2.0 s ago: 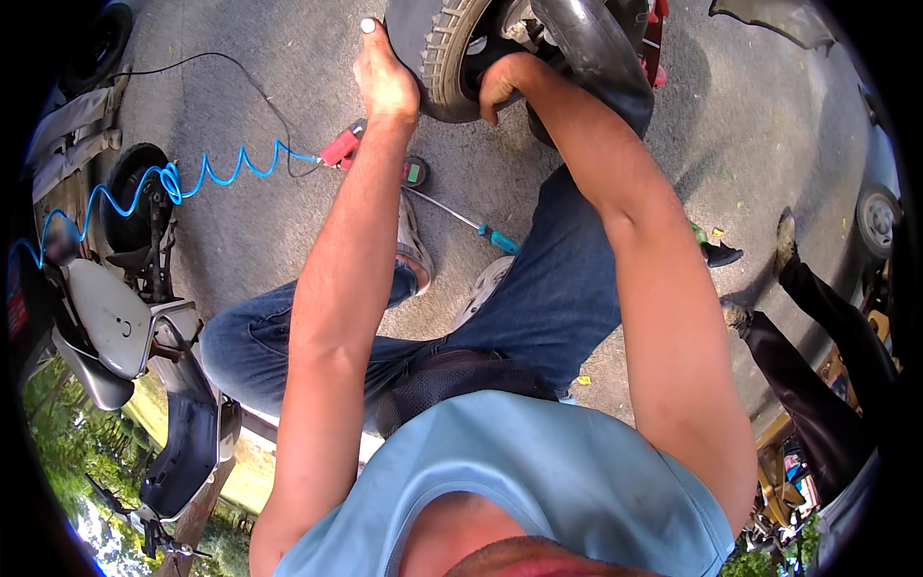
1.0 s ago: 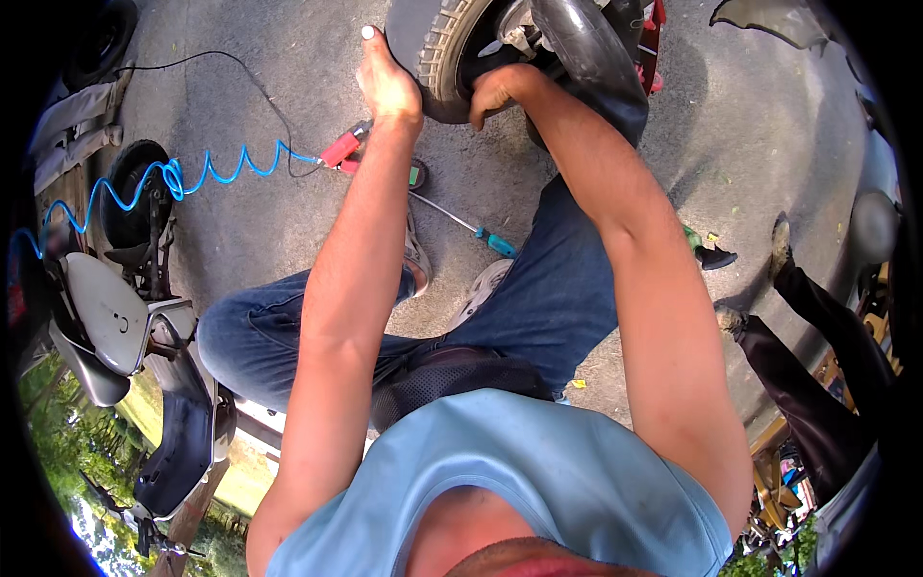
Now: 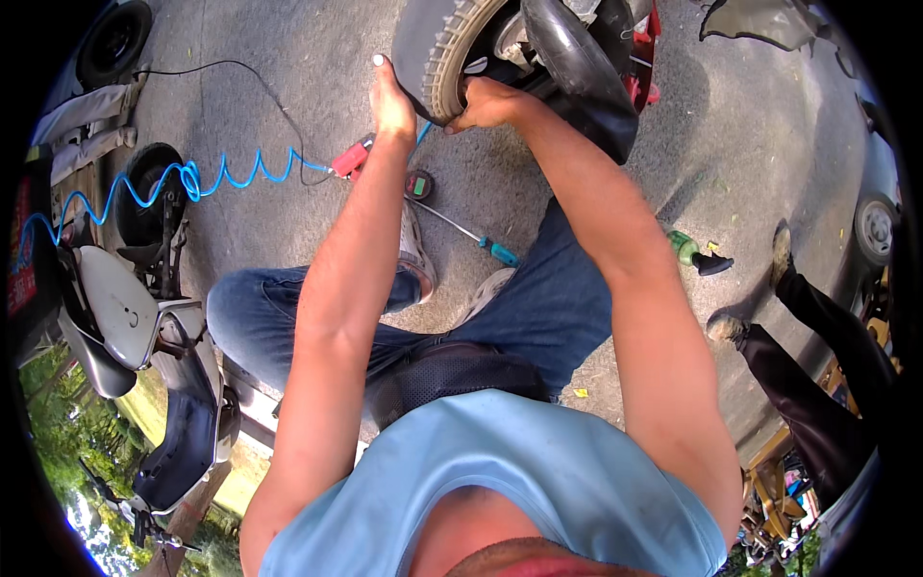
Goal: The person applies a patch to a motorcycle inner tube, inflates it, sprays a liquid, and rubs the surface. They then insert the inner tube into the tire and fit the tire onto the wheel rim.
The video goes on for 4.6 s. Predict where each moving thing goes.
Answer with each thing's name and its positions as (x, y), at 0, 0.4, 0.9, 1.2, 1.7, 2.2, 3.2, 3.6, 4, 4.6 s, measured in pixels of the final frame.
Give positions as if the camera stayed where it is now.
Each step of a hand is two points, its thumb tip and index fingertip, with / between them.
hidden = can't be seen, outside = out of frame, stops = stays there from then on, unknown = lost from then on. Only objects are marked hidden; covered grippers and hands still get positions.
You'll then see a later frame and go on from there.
left hand: (369, 53)/(403, 56) (378, 33)/(401, 45) (378, 33)/(398, 52) (377, 41)/(401, 57) (388, 72)/(417, 77) (379, 41)/(417, 50) (384, 23)/(412, 42) (384, 56)/(419, 64) (375, 43)/(419, 49) (391, 75)/(418, 75)
right hand: (449, 133)/(450, 104) (502, 158)/(518, 147) (509, 126)/(506, 109) (487, 144)/(484, 131) (447, 105)/(435, 84) (480, 146)/(483, 119) (478, 145)/(480, 126) (447, 104)/(434, 89) (484, 143)/(491, 117) (445, 121)/(431, 102)

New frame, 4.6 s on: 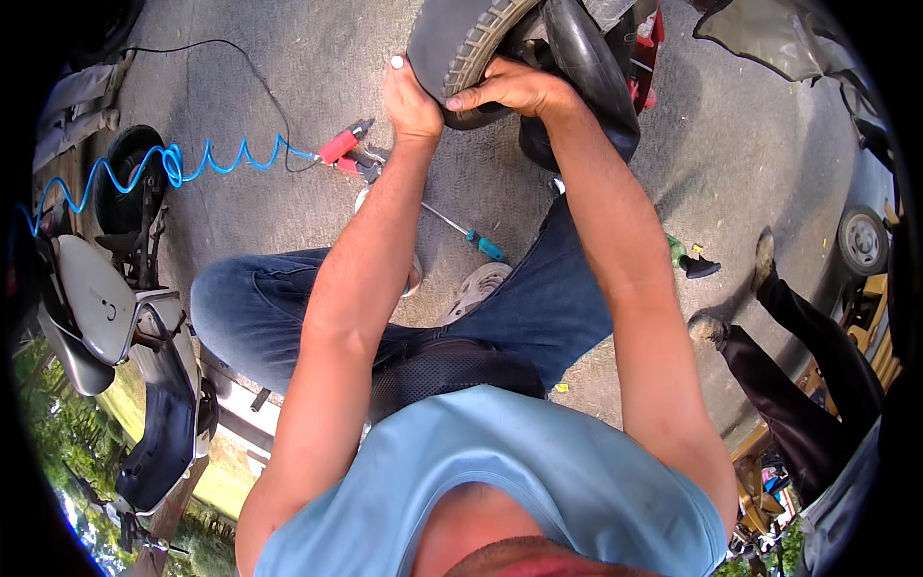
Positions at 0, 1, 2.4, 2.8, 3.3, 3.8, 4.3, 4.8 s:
motorcycle tire on black wheel rim: (479, 55) (483, 53) (482, 43) (483, 45) (483, 45) (468, 28) (479, 36) (439, 26)
black rubber inner tube: (594, 72) (594, 72) (594, 72) (594, 72) (594, 72) (530, 87) (640, 142) (625, 147)
left hand: (397, 60)/(422, 62) (393, 58)/(427, 63) outside (385, 2)/(408, 19) (414, 31)/(393, 27) (463, 30)/outside (459, 133)/(466, 102) (442, 109)/(461, 88)
right hand: (450, 112)/(435, 91) (449, 116)/(439, 91) (438, 134)/(449, 105) (440, 110)/(430, 106) (466, 118)/(491, 69) (519, 148)/(532, 96) (634, 126)/(629, 91) (629, 111)/(616, 72)

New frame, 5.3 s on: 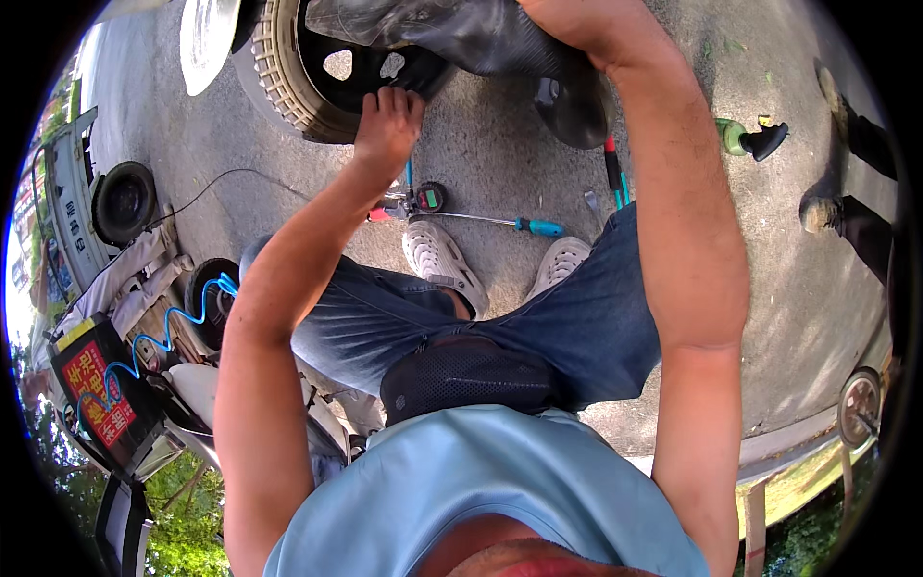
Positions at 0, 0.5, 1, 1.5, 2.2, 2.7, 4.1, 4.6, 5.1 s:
motorcycle tire on black wheel rim: (346, 69) (344, 76) (345, 74) (344, 44) (331, 59) (332, 60) (341, 71) (350, 68) (341, 70)
black rubber inner tube: (483, 40) (393, 83) (410, 129) (395, 141) (392, 123) (385, 118) (365, 80) (361, 66) (350, 62)
left hand: (403, 122)/(410, 95) (434, 115)/(435, 94) (472, 136)/(466, 89) (441, 136)/(449, 105) (447, 147)/(462, 104) (463, 139)/(452, 112) (465, 159)/(454, 118) (472, 144)/(465, 103) (469, 146)/(467, 103)
right hand: outside (347, 24)/(350, 1) (534, 78)/(509, 52) (517, 135)/(485, 111) (472, 46)/(453, 27) (467, 63)/(470, 59) (406, 101)/(407, 99) (396, 101)/(386, 78) (388, 116)/(385, 106)

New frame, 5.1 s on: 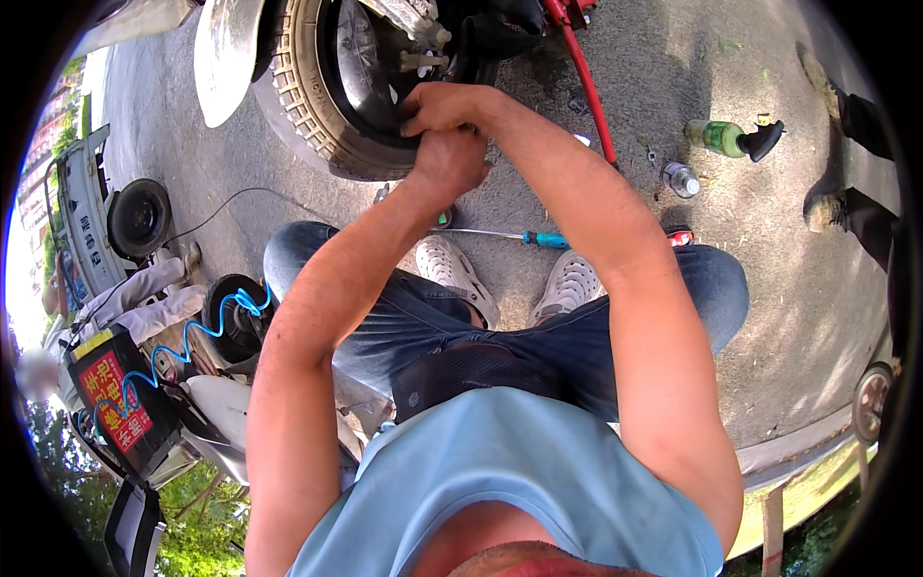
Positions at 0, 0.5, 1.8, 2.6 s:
motorcycle tire on black wheel rim: (361, 87) (372, 88) (388, 90) (391, 89)
black rubber inner tube: (372, 79) (374, 82) (404, 81) (398, 54)
left hand: (485, 161)/(482, 119) (476, 148)/(455, 113) (481, 143)/(464, 103) (438, 136)/(441, 127)
right hand: (407, 131)/(403, 121) (497, 74)/(486, 34) (484, 55)/(475, 44) (489, 87)/(482, 85)

